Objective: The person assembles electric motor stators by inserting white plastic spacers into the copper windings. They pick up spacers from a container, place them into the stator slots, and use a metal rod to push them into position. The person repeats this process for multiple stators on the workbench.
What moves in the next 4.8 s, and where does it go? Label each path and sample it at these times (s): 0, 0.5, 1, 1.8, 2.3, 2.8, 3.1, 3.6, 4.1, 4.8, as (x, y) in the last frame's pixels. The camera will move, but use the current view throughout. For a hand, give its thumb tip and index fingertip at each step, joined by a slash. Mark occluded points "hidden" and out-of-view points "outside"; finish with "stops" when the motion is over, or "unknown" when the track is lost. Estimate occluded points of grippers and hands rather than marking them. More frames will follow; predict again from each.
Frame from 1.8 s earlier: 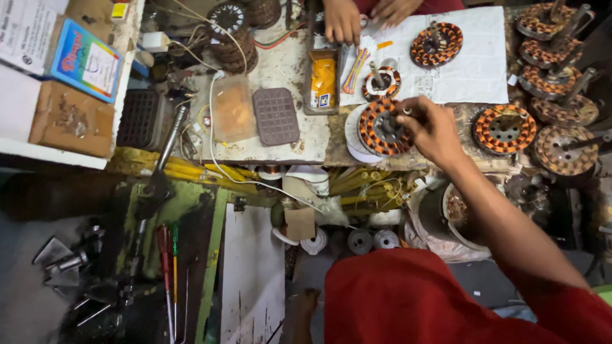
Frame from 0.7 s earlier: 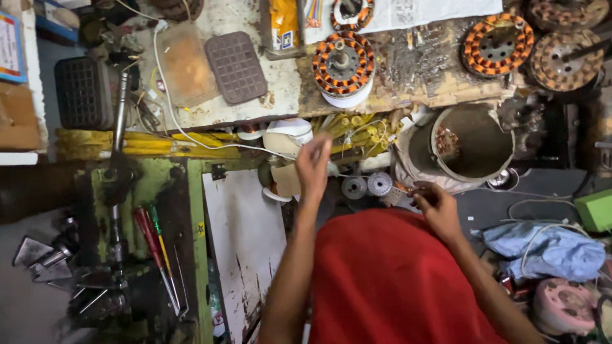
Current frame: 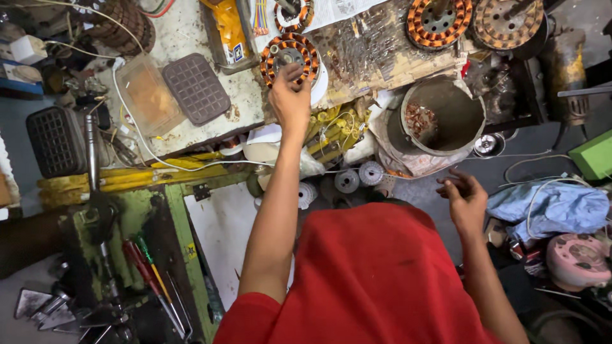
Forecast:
copper-wound stator with steel shaft: (290, 62) (293, 62) (287, 65) (295, 66) (292, 65) (294, 64) (287, 74) stops
left hand: (309, 78)/(296, 66) (311, 85)/(308, 65) (303, 65)/(301, 58) (290, 52)/(268, 44) (277, 44)/(278, 48) (286, 50)/(280, 38) (260, 77)/(241, 65) (261, 90)/(254, 90) (244, 69)/(237, 74) (257, 85)/(251, 93)
right hand: (448, 181)/(450, 170) (438, 176)/(439, 165) (437, 176)/(438, 165) (435, 176)/(435, 165) (430, 177)/(432, 164) (430, 176)/(431, 164) (424, 178)/(424, 166) (404, 132)/(405, 120) outside outside

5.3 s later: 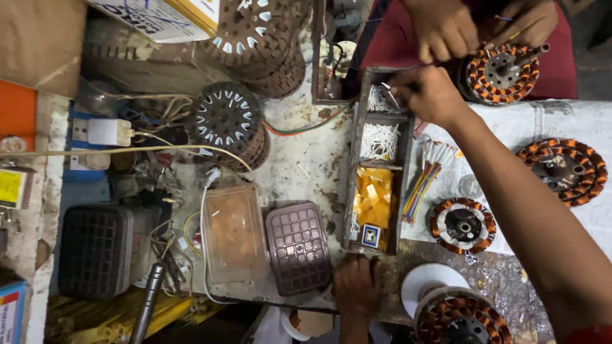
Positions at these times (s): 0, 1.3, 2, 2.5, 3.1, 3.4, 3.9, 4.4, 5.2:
thin white plastic spacer: hidden hidden hidden hidden hidden hidden hidden (403, 143) (559, 311)
thin white plastic spacer: hidden hidden hidden hidden hidden hidden hidden (414, 136) (608, 320)
right hand: (394, 90)/(390, 82) (585, 329)/(590, 316) (384, 147)/(379, 146) (378, 141)/(380, 142) (380, 143)/(383, 143) (384, 143)/(378, 138) (380, 144)/(375, 140) (418, 147)/(416, 141) (582, 335)/(589, 338)

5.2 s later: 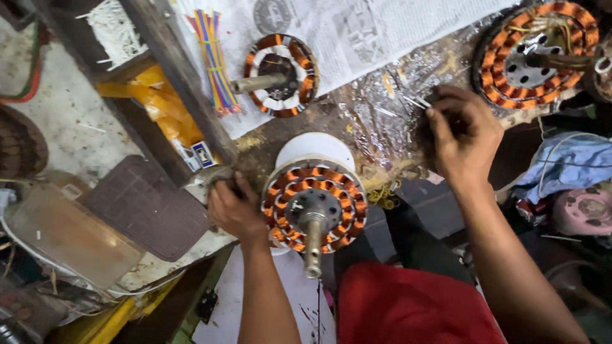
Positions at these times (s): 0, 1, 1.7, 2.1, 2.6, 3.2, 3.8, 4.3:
copper-wound stator with steel shaft: (314, 207) (314, 207) (324, 198) (314, 200) (312, 198) (311, 206) (319, 222) (318, 224)
thin white plastic spacer: (414, 102) (451, 255) (446, 265) (443, 260) (445, 256) (429, 271) (379, 297) (369, 298)
thin white plastic spacer: (425, 102) hidden (400, 138) stops
left hand: (237, 172)/(229, 183) (227, 184)/(222, 191) (353, 253)/(328, 249) (330, 251)/(323, 252) (317, 252)/(310, 250) (315, 264)/(309, 264) (320, 280)/(313, 277) (325, 281)/(312, 279)
right hand: (438, 115)/(445, 113) (459, 250)/(453, 253) (451, 265)/(443, 258) (448, 260)/(441, 253) (449, 256)/(443, 251) (432, 271)/(428, 266) (369, 300)/(374, 290) (354, 301)/(365, 291)

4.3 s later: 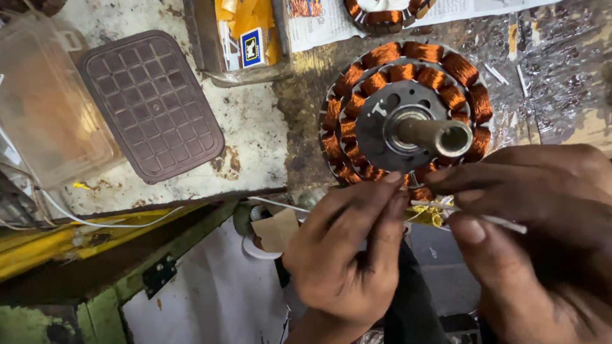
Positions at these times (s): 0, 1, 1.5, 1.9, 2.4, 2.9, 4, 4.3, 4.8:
copper-wound stator with steel shaft: (404, 120) (413, 125) (419, 122) (417, 121) (415, 121) (415, 121) (424, 129) (429, 130) (433, 129)
thin white plastic spacer: (478, 217) (473, 193) (474, 207) (466, 211) (498, 207) (498, 211) (489, 213) stops
left hand: (396, 191)/(385, 173) (408, 198)/(401, 172) (413, 203)/(401, 177) (416, 208)/(403, 180) (407, 201)/(394, 183) (412, 201)/(398, 187) (424, 214)/(409, 201) (426, 215)/(412, 202) (429, 212)/(413, 196)
right hand: (458, 207)/(463, 216) (463, 179)/(460, 192) (454, 204)/(456, 206) (448, 203)/(446, 192) (486, 214)/(484, 202) (490, 235)/(483, 216) (515, 222)/(492, 198) (516, 217)/(488, 192) (516, 211)/(484, 185)

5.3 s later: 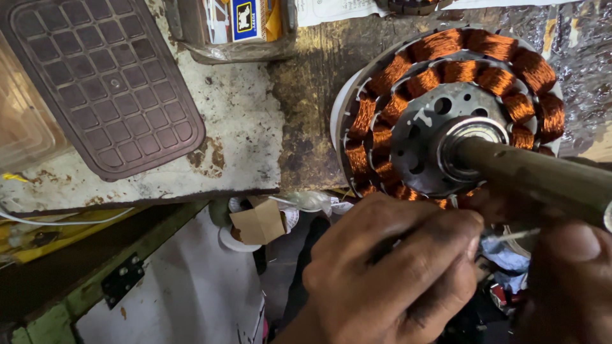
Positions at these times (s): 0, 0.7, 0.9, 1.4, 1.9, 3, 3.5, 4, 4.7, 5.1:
copper-wound stator with steel shaft: (451, 129) (456, 134) (458, 134) (454, 127) (459, 130) (465, 128) (462, 131) (462, 131) (463, 132) (464, 135)
thin white plastic spacer: (518, 234) (534, 224) (536, 227) (535, 220) (535, 224) (580, 247) (573, 264) (499, 259) hidden hidden
left hand: (472, 241)/(465, 227) (477, 237)/(464, 222) (476, 237)/(462, 222) (469, 224)/(459, 213) (470, 227)/(461, 216) (474, 230)/(471, 219) (413, 272)/(407, 261) (435, 250)/(421, 237) (474, 256)/(457, 256) (483, 246)/(470, 255)
right hand: (569, 225)/(506, 187) (584, 232)/(540, 200) (554, 199)/(528, 175) (562, 203)/(528, 173) (560, 202)/(526, 169) (561, 206)/(527, 167) (547, 202)/(517, 161) (539, 203)/(507, 159) (528, 212)/(500, 161) (523, 211)/(498, 159)

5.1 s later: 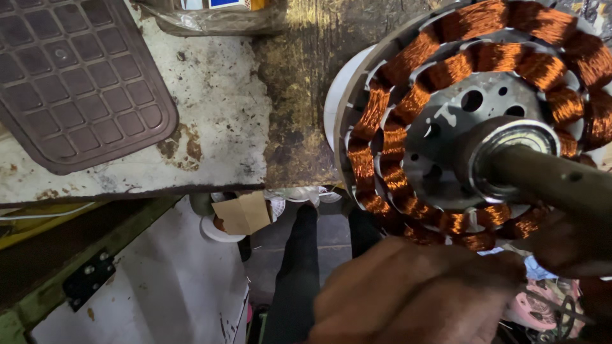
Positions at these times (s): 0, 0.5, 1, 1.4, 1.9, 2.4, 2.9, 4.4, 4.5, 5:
copper-wound stator with steel shaft: (480, 129) (483, 135) (488, 135) (486, 136) (476, 133) (444, 122) stops
thin white plastic spacer: hidden hidden hidden hidden hidden (555, 208) (573, 235) (557, 284) (585, 289) (539, 278)
left hand: (512, 261)/(498, 271) (509, 279)/(485, 249) (493, 288)/(477, 270) (496, 284)/(491, 269) (497, 285)/(489, 267) (511, 300)/(485, 275) outside/(540, 324) (498, 313)/(475, 288) (495, 292)/(479, 271) (473, 249)/(462, 236)
right hand: (545, 217)/(511, 156) (543, 221)/(509, 156) (542, 232)/(506, 162) (538, 241)/(503, 165) (549, 247)/(512, 161) (576, 225)/(563, 192) (604, 246)/(584, 233) outside/(560, 268) outside/(562, 278) outside/(559, 251)

